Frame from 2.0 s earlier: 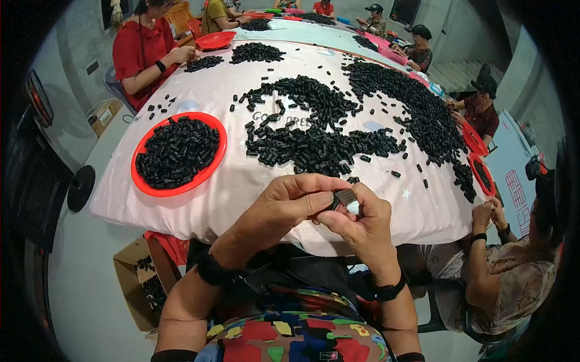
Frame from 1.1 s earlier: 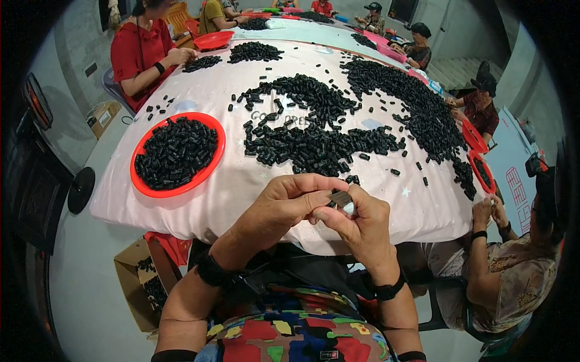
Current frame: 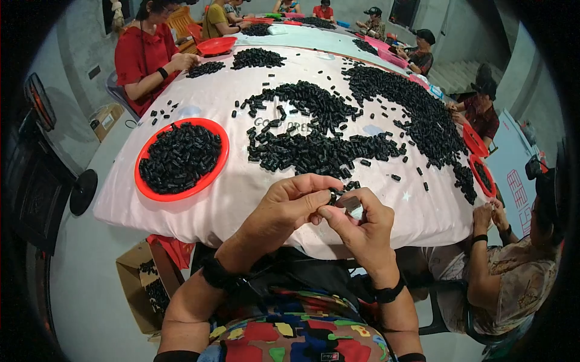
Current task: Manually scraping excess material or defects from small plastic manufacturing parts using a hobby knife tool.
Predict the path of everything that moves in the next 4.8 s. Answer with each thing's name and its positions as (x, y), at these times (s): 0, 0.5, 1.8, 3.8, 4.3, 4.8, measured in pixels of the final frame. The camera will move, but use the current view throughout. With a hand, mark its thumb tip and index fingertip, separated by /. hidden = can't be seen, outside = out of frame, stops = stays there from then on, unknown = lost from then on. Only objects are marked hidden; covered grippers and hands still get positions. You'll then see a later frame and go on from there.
flat metal knife blade: (353, 206) (366, 199) (345, 204) (346, 207) (343, 206) (361, 205)
left hand: (324, 198)/(339, 190) (320, 186)/(330, 183) (326, 201)/(342, 194) (325, 199)/(339, 195) (325, 198)/(339, 195) (322, 193)/(335, 193)
right hand: (323, 212)/(338, 204) (340, 200)/(344, 189) (318, 218)/(339, 211) (317, 220)/(339, 215) (317, 219)/(340, 214) (335, 208)/(344, 198)

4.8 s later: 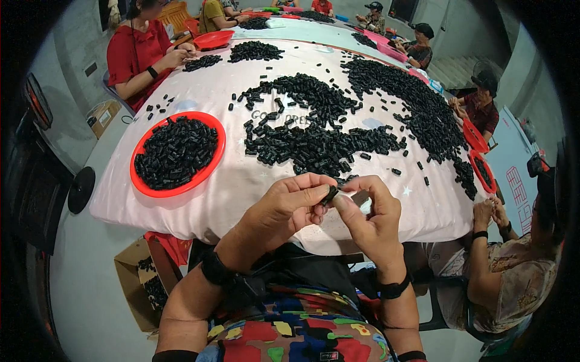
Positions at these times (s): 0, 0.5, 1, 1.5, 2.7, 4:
flat metal knife blade: (362, 200) (371, 196) (356, 199) (348, 197) (345, 198) (365, 199)
small black plastic part: (330, 195) (336, 183) (332, 192) (336, 196) (335, 197) (333, 201)
left hand: (321, 187)/(335, 187) (324, 184)/(338, 178) (323, 187)/(340, 186) (329, 195)/(345, 189) (328, 204)/(341, 189) (330, 195)/(343, 186)
right hand: (335, 203)/(344, 192) (342, 193)/(345, 183) (327, 207)/(344, 206) (321, 210)/(342, 201) (319, 211)/(342, 206) (341, 198)/(341, 191)

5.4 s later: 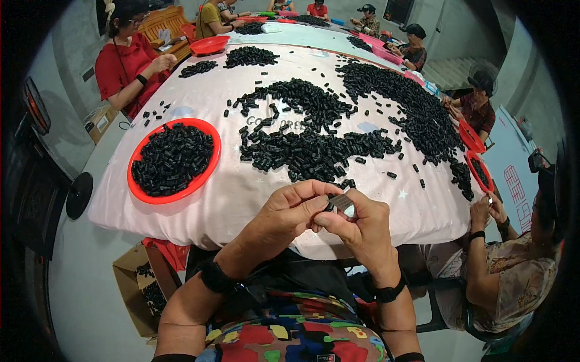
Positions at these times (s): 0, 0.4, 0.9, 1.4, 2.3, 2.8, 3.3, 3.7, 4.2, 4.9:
flat metal knife blade: (343, 205) (342, 205) (338, 210) (339, 209) (353, 204) (344, 203) (344, 204) (341, 205) (339, 208) (362, 203)
small black plastic part: (330, 204) (330, 204) (330, 201) (329, 199) (325, 192) (330, 202) (331, 203) (330, 199) (330, 199) (329, 206)
right hand: (316, 219)/(338, 214) (315, 219)/(340, 216) (313, 220)/(336, 216) (316, 218)/(335, 213) (330, 206)/(339, 203) (319, 216)/(342, 215) (317, 218)/(344, 216) unknown

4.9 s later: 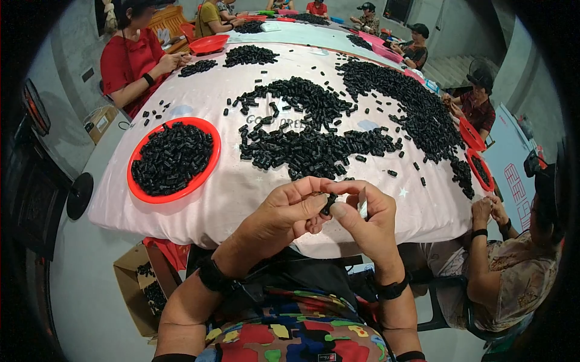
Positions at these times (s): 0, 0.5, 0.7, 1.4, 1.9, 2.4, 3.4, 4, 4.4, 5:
flat metal knife blade: (362, 201) (371, 202) (346, 204) (342, 205) (359, 205) (364, 198) (340, 222) (345, 220) (357, 208) (342, 205)
small black plastic part: (329, 204) (330, 204) (332, 203) (331, 203) (329, 204) (330, 189) (325, 192) (326, 193) (327, 197) (330, 202)
left hand: (325, 197)/(339, 189) (325, 199)/(338, 192) (324, 201)/(338, 193) (325, 203)/(338, 197) (324, 195)/(336, 192) (320, 192)/(333, 182) (316, 189)/(330, 186) (318, 190)/(333, 189) (320, 190)/(333, 192) (324, 200)/(338, 198)
right hand: (337, 199)/(333, 191) (343, 197)/(345, 201) (320, 218)/(336, 212) (316, 218)/(334, 211) (335, 207)/(338, 188) (335, 201)/(338, 191) (329, 214)/(332, 193) (330, 214)/(334, 190) (324, 214)/(339, 208) (317, 218)/(333, 212)

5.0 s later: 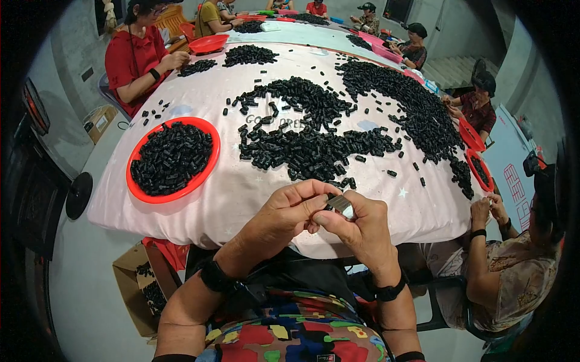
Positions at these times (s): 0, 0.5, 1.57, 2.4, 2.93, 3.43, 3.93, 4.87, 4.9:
flat metal knife blade: (342, 205) (341, 204) (364, 204) (345, 202) (344, 204) (342, 206) (343, 205) (370, 197) (372, 198)
small black plastic part: (330, 203) (330, 203) (333, 189) (331, 200) (331, 200) (331, 199) (330, 198) (302, 169) (291, 162)
left hand: (323, 201)/(338, 198) (324, 200)/(338, 198) (322, 190)/(335, 184) (325, 199)/(339, 198) (325, 200)/(338, 200) (325, 200)/(337, 200) (324, 197)/(336, 199) (294, 163)/(307, 160) (282, 156)/(295, 154)
right hand: (316, 218)/(333, 213) (317, 215)/(329, 212) (337, 201)/(342, 187) (321, 215)/(338, 212) (317, 217)/(344, 215) (316, 217)/(344, 216) (319, 214)/(337, 215) (346, 188)/(343, 187) (349, 187)/(345, 187)

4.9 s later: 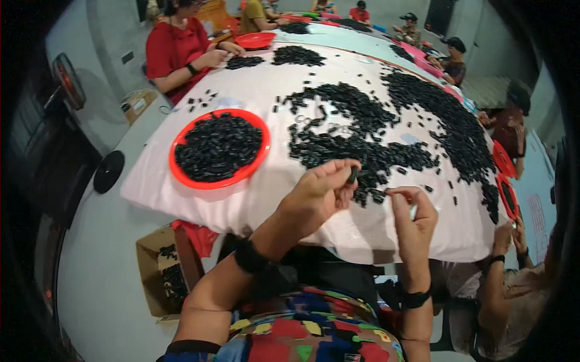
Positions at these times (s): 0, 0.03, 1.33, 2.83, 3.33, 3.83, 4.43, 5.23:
flat metal knife blade: (412, 208) (414, 209) (392, 197) (398, 189) (397, 191) (396, 184) (403, 195) (414, 194)
small black plastic part: (353, 174) (344, 166) hidden hidden hidden hidden hidden hidden
handful of black plastic parts: hidden hidden hidden hidden hidden (339, 177) (346, 189) (338, 196)
left hand: (347, 167)/(358, 166) (337, 159)/(348, 158) outside unknown
right hand: (392, 197)/(389, 195) (394, 196)/(390, 195) (382, 197)/(378, 203) (401, 200)/(404, 196) (401, 201)/(404, 194) (405, 197)/(406, 193) (407, 206)/(408, 194) (413, 202)/(410, 201)

